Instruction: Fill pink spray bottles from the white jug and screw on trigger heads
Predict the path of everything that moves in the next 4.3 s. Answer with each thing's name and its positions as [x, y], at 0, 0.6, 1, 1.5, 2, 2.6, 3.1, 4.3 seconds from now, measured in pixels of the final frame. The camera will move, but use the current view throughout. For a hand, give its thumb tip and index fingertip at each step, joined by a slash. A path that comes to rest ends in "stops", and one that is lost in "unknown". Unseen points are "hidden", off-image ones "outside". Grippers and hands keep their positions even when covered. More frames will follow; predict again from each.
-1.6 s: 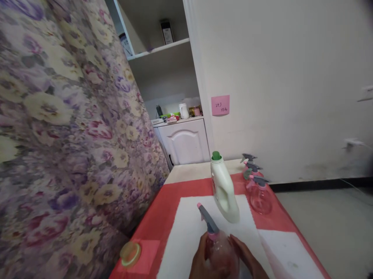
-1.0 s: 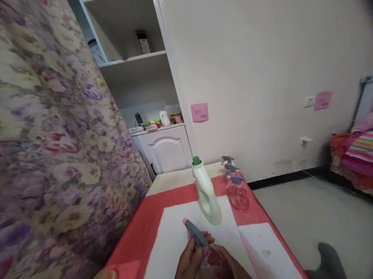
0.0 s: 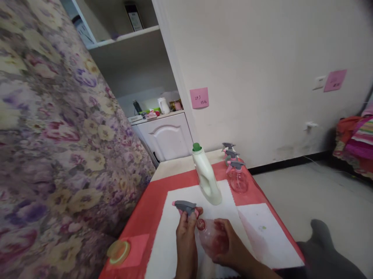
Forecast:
clear pink spray bottle: [212, 237] [214, 236] [214, 240] [214, 240] [214, 237] [187, 222] stops
grey and pink trigger head: [185, 207] [158, 213] [141, 211] [162, 216] stops
white jug with green spout: [206, 175] [206, 175] [206, 175] [206, 175] [206, 175] [206, 175] [206, 175] [212, 193]
left hand: [195, 212]/[197, 207] [168, 217]/[169, 208] [148, 215]/[148, 205] [156, 220]/[160, 219] [156, 239]/[156, 223] [157, 240]/[157, 226] [183, 238]/[176, 215] [186, 237]/[182, 210]
right hand: [216, 262]/[215, 225] [218, 255]/[217, 222] [218, 255]/[217, 224] [214, 250]/[216, 226] [214, 253]/[218, 223] [184, 237]/[193, 209] [217, 203]/[224, 194] [209, 187]/[217, 198]

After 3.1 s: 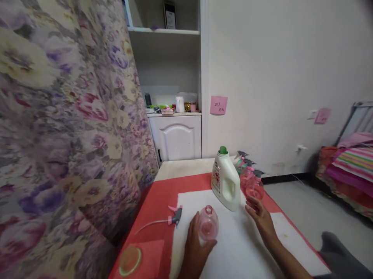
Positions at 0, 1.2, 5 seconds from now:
white jug with green spout: [226, 180] [241, 195] hidden
left hand: [208, 242]/[197, 216] [209, 242]/[201, 212] [210, 247]/[207, 215]
right hand: [247, 205]/[248, 198] [248, 187]/[254, 199] unknown

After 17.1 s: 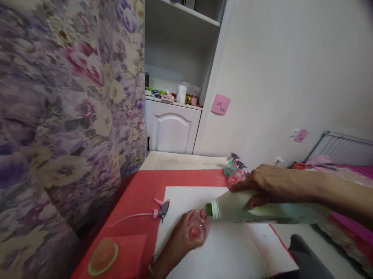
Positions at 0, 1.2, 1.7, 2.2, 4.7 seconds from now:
clear pink spray bottle: [198, 226] [198, 226] [198, 227] [198, 227] [217, 242]
white jug with green spout: [263, 208] [263, 206] [263, 206] [263, 206] [210, 176]
left hand: [199, 244]/[197, 211] [198, 243]/[196, 211] [199, 243]/[197, 211] [203, 241]/[197, 211] [217, 264]/[204, 231]
right hand: [249, 210]/[231, 194] [245, 207]/[230, 194] [244, 207]/[230, 194] [245, 206]/[230, 195] [223, 257]/[221, 226]

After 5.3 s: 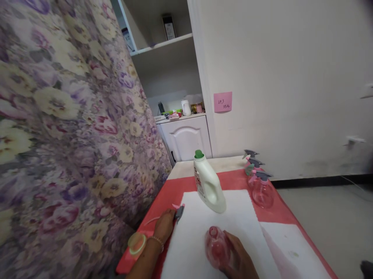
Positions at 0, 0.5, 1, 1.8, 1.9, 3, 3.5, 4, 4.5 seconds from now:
grey and pink trigger head: [176, 204] [173, 197] [172, 200] [188, 200] [190, 200] [213, 218] stops
right hand: [222, 263]/[224, 234] [222, 261]/[223, 233] [221, 261]/[223, 232] [220, 262]/[223, 231] [220, 262]/[223, 231] [220, 263]/[224, 231] [227, 253]/[226, 230] [216, 236]/[212, 230] [212, 232]/[208, 232]

